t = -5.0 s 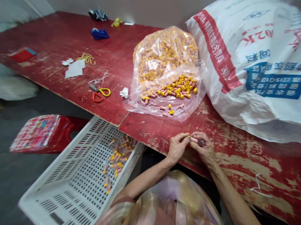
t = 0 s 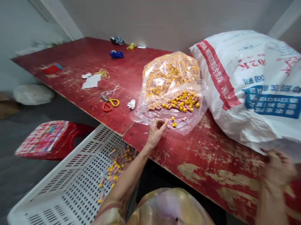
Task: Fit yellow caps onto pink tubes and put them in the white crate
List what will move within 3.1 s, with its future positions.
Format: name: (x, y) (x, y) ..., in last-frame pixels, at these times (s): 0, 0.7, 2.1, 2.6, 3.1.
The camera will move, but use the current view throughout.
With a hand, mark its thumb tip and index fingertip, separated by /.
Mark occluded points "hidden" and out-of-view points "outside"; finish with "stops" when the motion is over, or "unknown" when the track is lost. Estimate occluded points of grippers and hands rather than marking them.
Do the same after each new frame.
pink piece with yellow cap: (166, 123) (193, 151) hidden hidden hidden
left hand: (167, 124)/(165, 122) (190, 149)/(191, 147) unknown

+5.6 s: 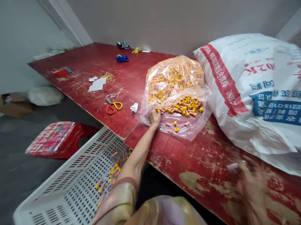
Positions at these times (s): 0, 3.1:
left hand: (160, 111)/(159, 111) (174, 132)/(172, 132)
right hand: (239, 161)/(243, 158) (284, 161)/(279, 159)

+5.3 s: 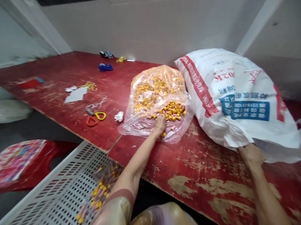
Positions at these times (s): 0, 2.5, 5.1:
left hand: (164, 119)/(165, 119) (155, 118)/(156, 116) (162, 124)/(160, 123)
right hand: (237, 138)/(240, 143) (244, 135)/(248, 137) (252, 137)/(249, 141)

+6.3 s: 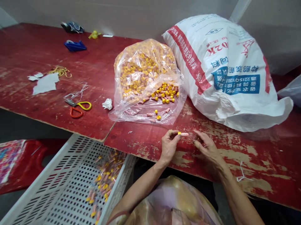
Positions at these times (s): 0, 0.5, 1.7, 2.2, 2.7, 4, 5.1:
pink piece with yellow cap: hidden hidden hidden hidden (166, 115) (180, 138) hidden
clear plastic tube: hidden hidden hidden hidden (233, 130) (188, 141) hidden
left hand: (181, 135)/(178, 133) (183, 138)/(180, 137) (107, 152)/(111, 152) (165, 101)/(167, 100) (165, 117)/(163, 116) (177, 139)/(176, 138) (109, 163)/(111, 165)
right hand: (196, 141)/(193, 131) (194, 140)/(197, 136) unknown

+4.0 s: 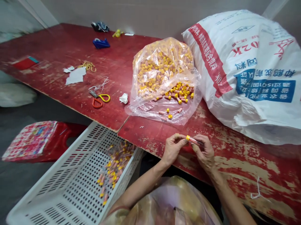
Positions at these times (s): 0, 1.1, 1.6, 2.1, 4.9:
left hand: (189, 140)/(187, 139) (120, 152)/(121, 155) (180, 103)/(181, 101) (171, 108)/(172, 106) (169, 98)/(172, 97)

